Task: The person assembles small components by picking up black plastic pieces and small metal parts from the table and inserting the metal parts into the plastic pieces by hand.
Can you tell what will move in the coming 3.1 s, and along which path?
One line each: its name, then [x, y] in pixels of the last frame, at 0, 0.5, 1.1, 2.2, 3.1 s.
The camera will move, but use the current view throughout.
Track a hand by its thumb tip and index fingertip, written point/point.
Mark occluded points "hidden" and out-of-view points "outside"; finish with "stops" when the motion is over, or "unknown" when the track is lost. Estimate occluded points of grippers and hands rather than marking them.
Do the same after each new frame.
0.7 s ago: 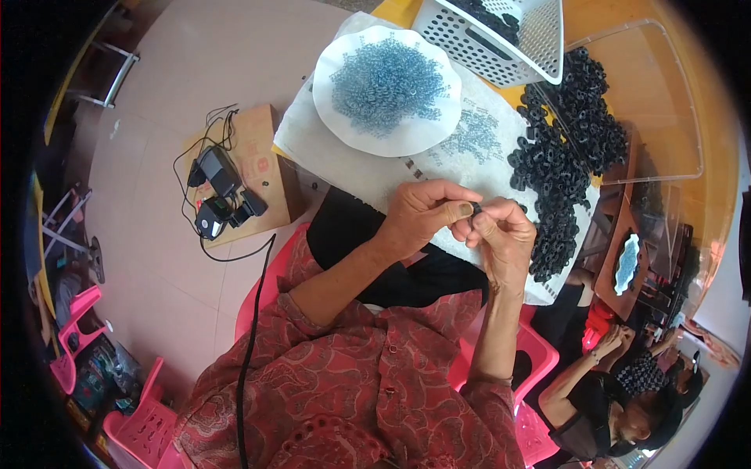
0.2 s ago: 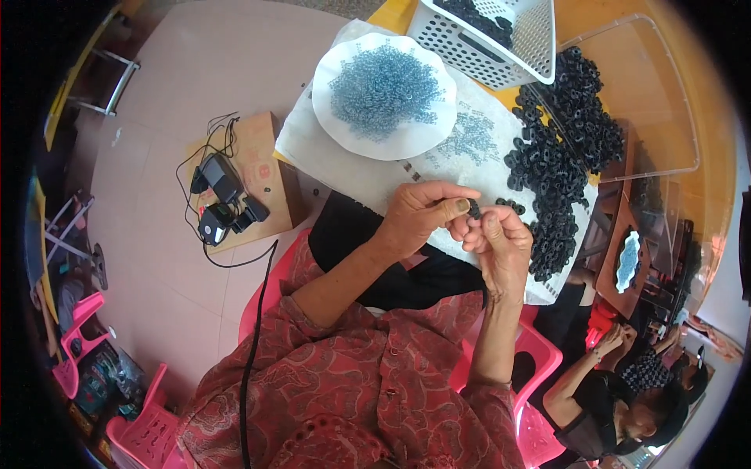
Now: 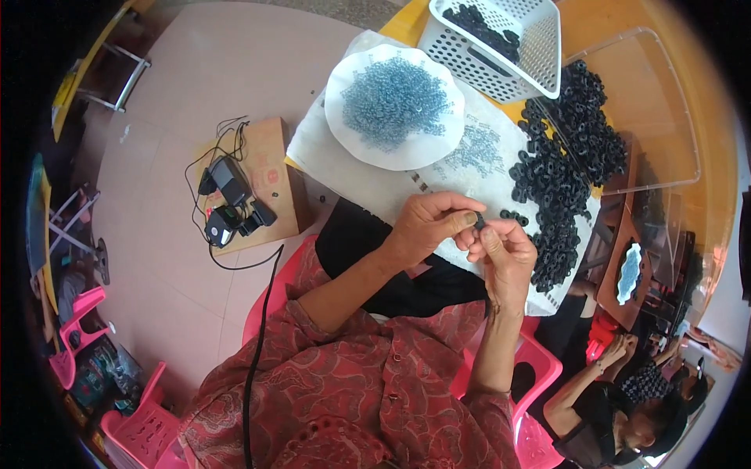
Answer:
small black plastic piece: [479, 220] [467, 231] [442, 204] [425, 190] [430, 203]
left hand: [469, 218]/[481, 211] [462, 217]/[469, 212] [428, 187]/[427, 184] [416, 183]/[416, 178] [423, 189]/[420, 186]
right hand: [489, 229]/[484, 225] [469, 235]/[471, 226] [450, 217]/[454, 206] [435, 169]/[443, 165] [514, 227]/[515, 224]

